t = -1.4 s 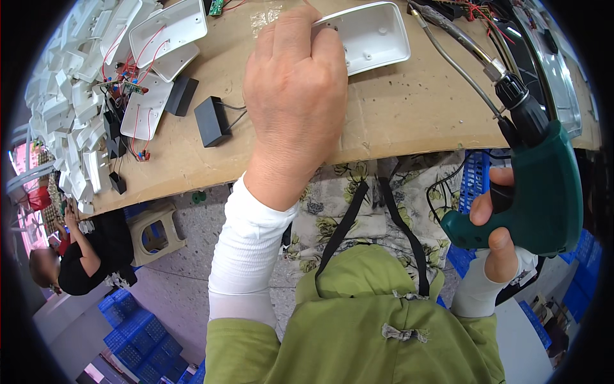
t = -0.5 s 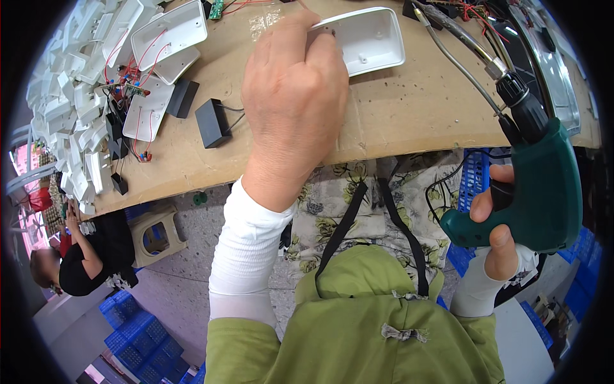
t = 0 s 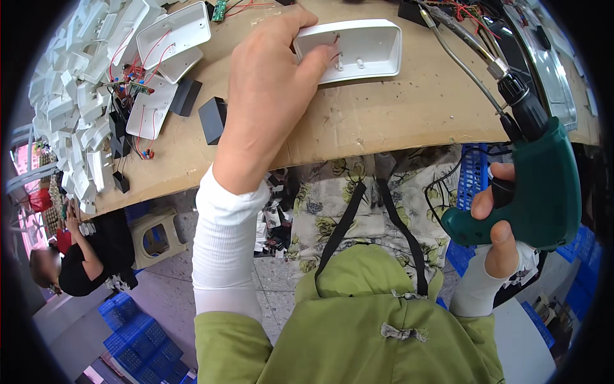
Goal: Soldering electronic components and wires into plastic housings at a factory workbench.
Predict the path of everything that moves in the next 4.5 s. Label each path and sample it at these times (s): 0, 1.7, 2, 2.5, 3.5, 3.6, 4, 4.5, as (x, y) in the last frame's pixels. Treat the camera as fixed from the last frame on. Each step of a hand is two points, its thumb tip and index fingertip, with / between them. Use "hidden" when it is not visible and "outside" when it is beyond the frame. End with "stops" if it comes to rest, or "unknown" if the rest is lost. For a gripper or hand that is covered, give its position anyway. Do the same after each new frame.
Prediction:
green soldering gun: (537, 179) (534, 177) (533, 179) (553, 177) (556, 101) (560, 102) (550, 82) (588, 159)
white plastic housing with wired module: (348, 52) (350, 54) (316, 53) (43, 112) hidden hidden hidden hidden
white plastic housing: hidden outside outside outside outside outside hidden (370, 69)
left hand: (332, 50)/(319, 18) (327, 61)/(316, 32) (301, 63)/(290, 36) (54, 124)/(54, 112) outside outside unknown
right hand: (504, 220)/(507, 159) (497, 210)/(517, 159) (501, 213)/(521, 158) (516, 212)/(524, 155) (536, 135)/(529, 92) (539, 129)/(534, 91) (535, 115)/(527, 76) (567, 201)/(567, 138)

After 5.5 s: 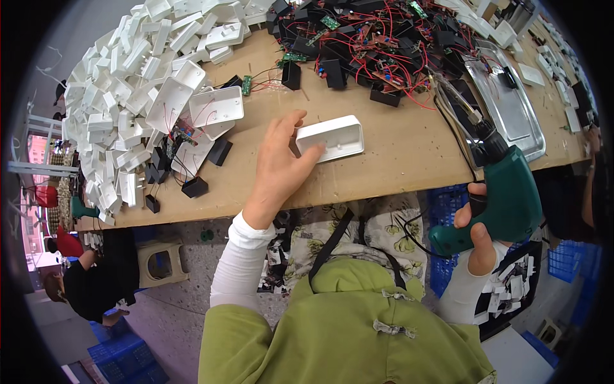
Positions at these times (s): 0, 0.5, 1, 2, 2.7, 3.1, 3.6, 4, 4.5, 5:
green soldering gun: (508, 190) (505, 188) (487, 177) (322, 159) (327, 172) (360, 164) (397, 162) (420, 153) (415, 140) (410, 140)
circuit board with red wires and black box: (292, 75) (292, 76) (271, 173) (235, 178) (239, 183) stops
left hand: (314, 143)/(299, 116) (289, 85)/(284, 78) (267, 194)/(267, 186) (248, 185)/(251, 167) (284, 183)/(290, 161) (314, 174)/(315, 165) (317, 171)/(318, 165) (317, 165)/(317, 161) (315, 160)/(315, 155) (314, 153)/(313, 148)
right hand: (480, 223)/(490, 180) (480, 217)/(487, 177) (480, 225)/(460, 161) (314, 220)/(319, 164) (306, 218)/(315, 168) (331, 207)/(329, 163) (362, 207)/(373, 144) (403, 184)/(407, 131) (402, 159)/(399, 122) (401, 155)/(397, 121)

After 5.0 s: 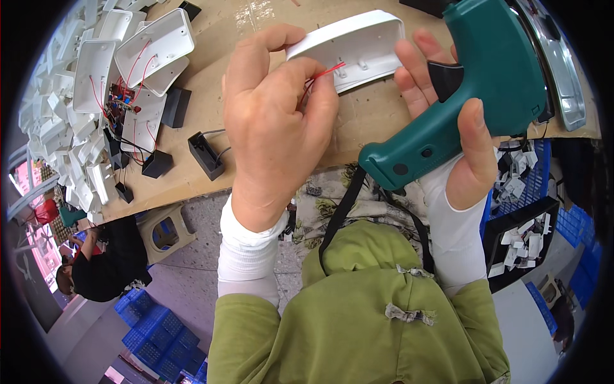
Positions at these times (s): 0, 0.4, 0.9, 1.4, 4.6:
green soldering gun: (491, 72) (547, 178) (499, 194) (491, 172) (491, 169)
left hand: (319, 80)/(317, 72) (324, 70)/(322, 61) stops
right hand: (489, 97)/(457, 37) (520, 226)/(495, 141) (465, 243)/(470, 175) (460, 228)/(475, 159) (460, 232)/(467, 169)

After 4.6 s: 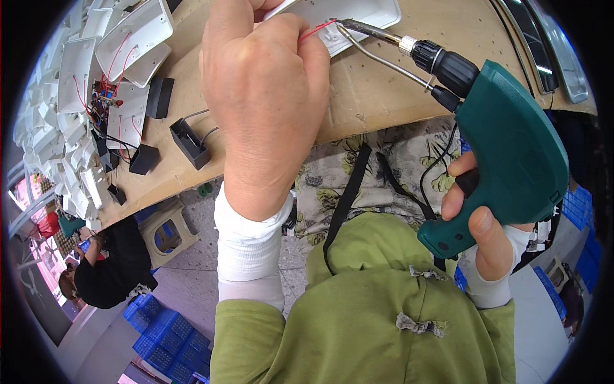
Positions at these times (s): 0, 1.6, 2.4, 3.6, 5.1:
green soldering gun: (507, 136) (514, 134) (508, 132) (521, 141) (523, 144)
right hand: (481, 209)/(479, 140) (490, 206)/(481, 141) (480, 205)/(476, 146) (497, 213)/(496, 133) (499, 212)/(500, 133)

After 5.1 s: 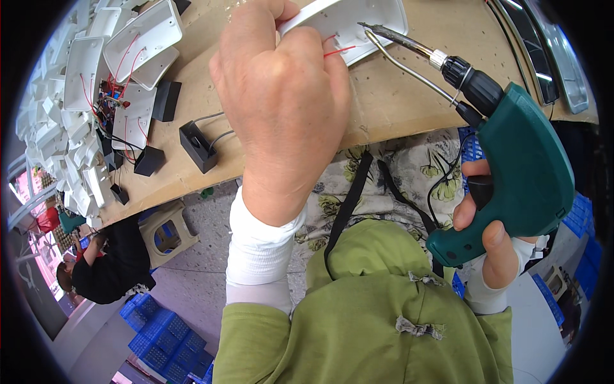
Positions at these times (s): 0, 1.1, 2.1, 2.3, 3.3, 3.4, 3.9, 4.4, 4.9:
green soldering gun: (521, 156) (519, 152) (516, 152) (514, 149) (504, 130) stops
left hand: (328, 51)/(321, 42) (321, 64)/(323, 51) (312, 33)/(317, 25) (309, 32)/(314, 24) unknown
right hand: (495, 222)/(499, 144) (494, 218)/(497, 140) (488, 218)/(487, 141) (491, 215)/(490, 137) (476, 200)/(473, 126) (475, 202)/(473, 128) (472, 205)/(472, 132) (467, 202)/(469, 138) (475, 202)/(467, 145)

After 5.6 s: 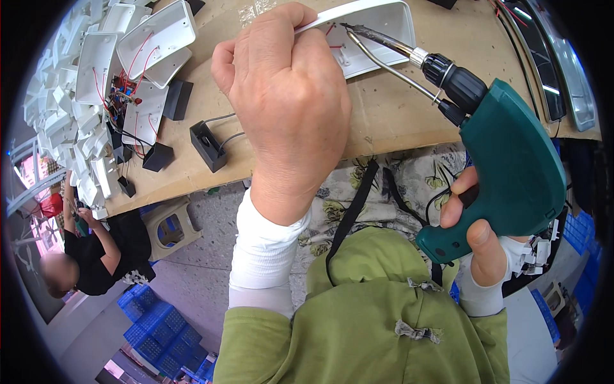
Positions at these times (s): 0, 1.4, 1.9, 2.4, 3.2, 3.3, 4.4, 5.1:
green soldering gun: (508, 154) (505, 150) (507, 150) (504, 147) (541, 189) (541, 189) (545, 187) (527, 183)
white plastic housing: (356, 39) hidden (359, 37) (355, 34) (350, 31) (350, 31) (348, 39) (341, 32)
circuit board with red wires and black box: (209, 146) hidden (212, 144) (210, 145) (207, 147) (207, 148) (202, 152) (200, 135)
right hand: (478, 222)/(475, 163) (470, 219)/(473, 156) (474, 219)/(472, 157) (466, 218)/(469, 161) (509, 249)/(498, 174) (509, 249)/(498, 174) (516, 252)/(500, 169) (494, 250)/(485, 174)

